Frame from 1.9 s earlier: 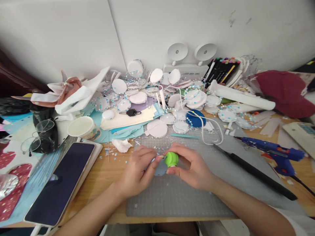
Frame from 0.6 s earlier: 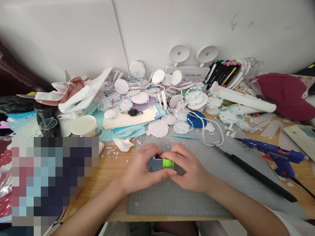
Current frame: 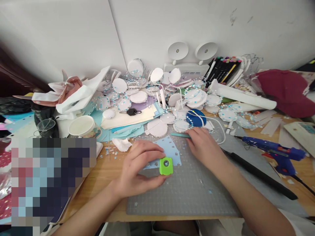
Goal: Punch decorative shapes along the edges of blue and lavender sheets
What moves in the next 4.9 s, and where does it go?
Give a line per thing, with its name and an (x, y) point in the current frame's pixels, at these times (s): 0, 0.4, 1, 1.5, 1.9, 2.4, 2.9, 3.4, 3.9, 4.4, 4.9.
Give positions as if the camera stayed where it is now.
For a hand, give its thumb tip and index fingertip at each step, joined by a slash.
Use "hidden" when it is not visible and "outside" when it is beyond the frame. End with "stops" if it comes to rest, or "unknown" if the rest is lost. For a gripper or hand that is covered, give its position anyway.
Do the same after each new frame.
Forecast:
green craft punch: (166, 166) (164, 161) (168, 163) (170, 166) (169, 164) (172, 183) (155, 149) (173, 152) (173, 151) (172, 152) (173, 155)
light blue punched sheet: (165, 152) (161, 149) (162, 150) (164, 151) (164, 152) (169, 178) (155, 157) (164, 168) (161, 168) stops
teal tweezers: (183, 136) (182, 135) (197, 148) (192, 146) (184, 148) (192, 135) (181, 132) stops
left hand: (168, 173)/(167, 158) (166, 167)/(164, 154) (167, 166)/(168, 156) (169, 170)/(170, 158) (169, 170)/(169, 160) (178, 201)/(177, 175) (159, 151)/(154, 150) (166, 156)/(164, 161) (159, 154)/(159, 162) (159, 156)/(162, 160) (158, 156)/(161, 161)
right hand: (188, 138)/(184, 137) (187, 138)/(185, 137) (184, 155)/(191, 150) (184, 151)/(190, 149) (183, 145)/(188, 143) (183, 136)/(187, 137) (187, 136)/(183, 129) (171, 159)/(166, 146) (172, 157)/(167, 146) (173, 161)/(166, 149) (172, 169)/(167, 152)

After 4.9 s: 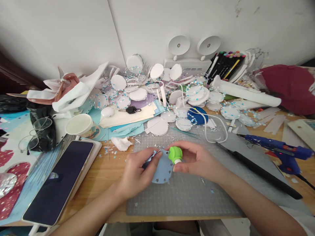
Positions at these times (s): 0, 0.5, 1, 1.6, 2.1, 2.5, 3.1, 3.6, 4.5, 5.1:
green craft punch: (175, 155) (175, 156) (168, 167) (168, 168) (167, 162) (171, 166) (168, 163) (168, 165) (169, 165) (171, 168)
light blue punched sheet: (160, 168) (160, 166) (158, 173) (157, 173) (156, 164) (165, 164) (171, 157) stops
teal tweezers: (185, 133) (185, 133) (185, 133) (185, 133) (185, 133) (181, 131) (183, 134) (195, 147) (194, 146) (181, 145)
left hand: (159, 156)/(162, 160) (164, 160)/(163, 157) (179, 187)/(162, 172) (175, 184)/(160, 175) (175, 170)/(166, 158) (174, 179)/(173, 158) (169, 172)/(172, 154) (169, 169)/(171, 155) (169, 169)/(170, 155) (172, 173)/(172, 158)
right hand: (174, 170)/(168, 151) (171, 165)/(170, 158) (167, 177)/(163, 170) (167, 175)/(165, 173) (167, 168)/(160, 157) (187, 134)/(182, 134) (187, 137)/(181, 134) (192, 151)/(191, 147) (189, 150)/(188, 146) (180, 143)/(179, 145)

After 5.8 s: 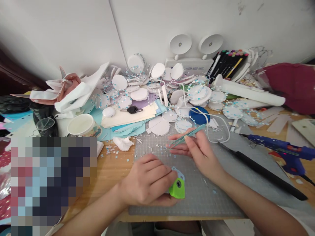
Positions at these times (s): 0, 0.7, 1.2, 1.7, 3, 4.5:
green craft punch: (178, 188) (172, 174) (168, 159) (170, 135) stops
light blue punched sheet: (178, 174) (163, 169) (166, 180) (169, 183) (164, 192) (165, 184)
long black-handled knife: (264, 170) (264, 170) (264, 170) (264, 170) (264, 170) (256, 168)
left hand: (180, 196)/(178, 174) (182, 189)/(173, 167) (174, 164)/(170, 163) (165, 177)/(158, 170) (156, 182)/(159, 174) (163, 202)/(173, 176)
right hand: (186, 137)/(185, 136) (183, 139)/(181, 137) (174, 173)/(167, 154) (178, 142)/(174, 131) (171, 177)/(168, 179) (256, 170)/(256, 162)

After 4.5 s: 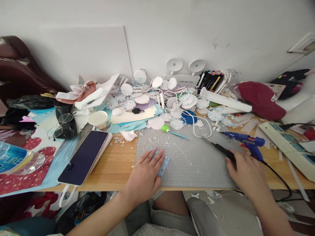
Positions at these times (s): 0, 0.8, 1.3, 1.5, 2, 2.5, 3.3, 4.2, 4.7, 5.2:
light blue punched sheet: (160, 163) (158, 166) (159, 167) (159, 167) (159, 168) (157, 166) (153, 167) (150, 173) stops
long black-handled knife: (229, 155) (196, 172) (195, 168) (193, 165) (190, 159) (189, 154) (235, 161) (233, 159) stops
left hand: (159, 176)/(167, 158) (155, 175)/(162, 159) (155, 175)/(163, 159) (155, 175)/(162, 159) (155, 176)/(162, 159) (155, 177)/(163, 162) (145, 187)/(153, 177) unknown
right hand: (229, 156)/(229, 151) (197, 177)/(185, 167) (194, 170)/(183, 162) (191, 167)/(180, 159) (186, 160)/(174, 154) (185, 157)/(176, 149) (218, 153)/(211, 145) (169, 130)/(167, 122) (168, 132)/(168, 124) (166, 139)/(171, 133)

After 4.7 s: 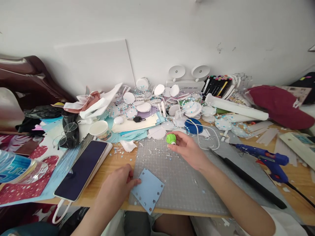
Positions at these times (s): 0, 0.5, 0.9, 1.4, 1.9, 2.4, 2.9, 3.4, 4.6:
green craft punch: (171, 139) (169, 146) (161, 173) (175, 142) (168, 144) (166, 147) (165, 149) (165, 147) (161, 158)
light blue punched sheet: (148, 190) (149, 189) (147, 190) (164, 153) (157, 156) (155, 158) (156, 155) (157, 155) (154, 162)
left hand: (136, 180)/(131, 182) (135, 186)/(131, 188) (141, 191)/(139, 175) (163, 142)/(160, 142) (156, 145)/(156, 144) (156, 146)/(157, 146) (157, 146)/(158, 147) (157, 146)/(159, 148) (170, 173)/(158, 163)
right hand: (168, 145)/(168, 136) (165, 154)/(171, 146) (160, 190)/(161, 172) (172, 147)/(176, 139) (165, 152)/(165, 142) (163, 154)/(162, 145) (161, 157)/(161, 146) (162, 154)/(162, 144) (158, 165)/(157, 160)

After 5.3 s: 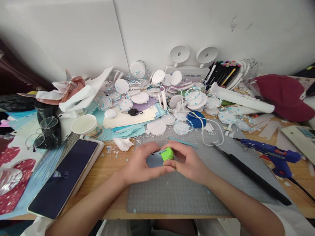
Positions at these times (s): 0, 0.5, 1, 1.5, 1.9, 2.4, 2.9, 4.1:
green craft punch: (167, 155) (170, 149) (173, 144) (171, 145) (167, 151) (167, 152) (171, 153) (166, 153)
left hand: (173, 168)/(161, 159) (158, 151)/(158, 158) (155, 147)/(152, 156) (154, 146)/(154, 150) (156, 149)/(158, 150) (157, 150)/(158, 152) (163, 155)/(161, 150) (161, 148)/(168, 144)
right hand: (163, 162)/(161, 154) (167, 157)/(164, 146) (175, 143)/(170, 143) (169, 148)/(167, 146) (164, 158)/(164, 148) (163, 162)/(164, 147) (167, 160)/(168, 152) (162, 161)/(161, 150)

